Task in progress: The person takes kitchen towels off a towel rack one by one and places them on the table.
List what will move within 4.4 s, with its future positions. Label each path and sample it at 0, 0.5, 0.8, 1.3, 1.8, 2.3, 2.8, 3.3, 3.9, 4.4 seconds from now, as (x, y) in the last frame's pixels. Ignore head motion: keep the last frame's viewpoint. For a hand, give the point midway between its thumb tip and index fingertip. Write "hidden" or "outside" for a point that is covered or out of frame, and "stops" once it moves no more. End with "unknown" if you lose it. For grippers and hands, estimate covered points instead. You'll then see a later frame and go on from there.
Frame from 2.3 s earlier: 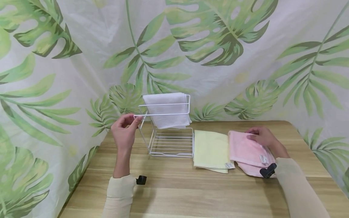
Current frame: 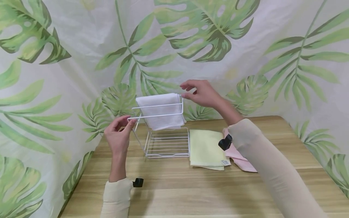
white folded towel: (161, 111) (161, 111) (161, 111) (162, 108) (162, 110) (164, 108) (165, 109) (165, 108) (159, 102) (154, 91)
right hand: (175, 92) (162, 91) (157, 86) (153, 93) (155, 96) (157, 95) (157, 95) (157, 94) (155, 87) (152, 74)

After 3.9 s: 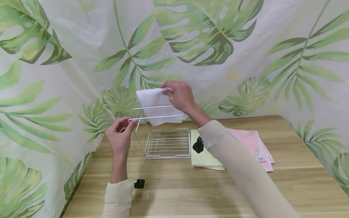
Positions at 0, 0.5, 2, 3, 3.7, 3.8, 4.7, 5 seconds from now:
white folded towel: (160, 106) (155, 95) (197, 77) (241, 101) (266, 120) (271, 124) (309, 156) (313, 166)
right hand: (155, 90) (153, 78) (200, 57) (240, 81) (264, 102) (267, 105) (303, 133) (309, 145)

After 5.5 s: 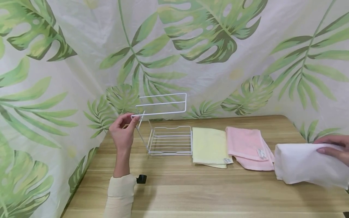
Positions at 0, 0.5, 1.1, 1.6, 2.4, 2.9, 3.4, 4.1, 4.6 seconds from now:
white folded towel: (310, 164) (307, 159) (303, 155) (297, 153) (291, 150) (288, 152) stops
right hand: (305, 145) (303, 140) (299, 135) (289, 131) (280, 129) (276, 133) (278, 131) (291, 139) (293, 152)

